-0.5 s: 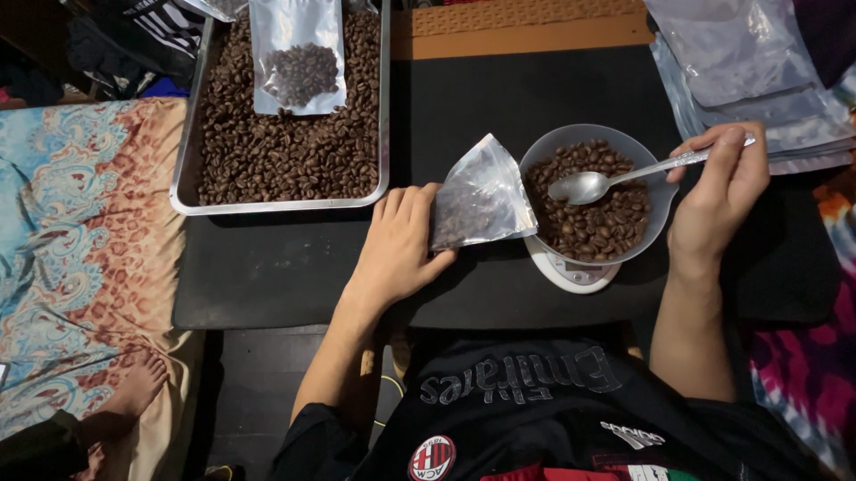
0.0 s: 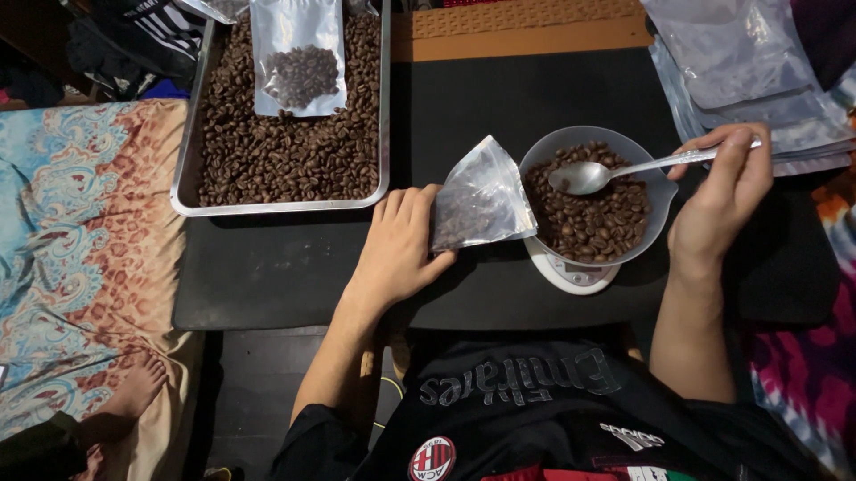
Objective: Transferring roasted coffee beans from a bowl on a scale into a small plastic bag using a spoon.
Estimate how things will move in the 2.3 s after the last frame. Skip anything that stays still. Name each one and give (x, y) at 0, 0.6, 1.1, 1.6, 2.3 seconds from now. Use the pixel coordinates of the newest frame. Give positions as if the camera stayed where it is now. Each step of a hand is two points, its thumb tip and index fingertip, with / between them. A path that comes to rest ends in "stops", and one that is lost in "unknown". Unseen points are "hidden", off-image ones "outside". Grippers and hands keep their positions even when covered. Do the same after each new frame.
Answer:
metal spoon: (642, 166) (618, 159) (587, 167) (638, 161) (622, 171)
right hand: (741, 131)/(708, 148) (711, 134)/(687, 145) (668, 166)/(642, 159) (746, 139)/(708, 144) (713, 138)/(677, 150)

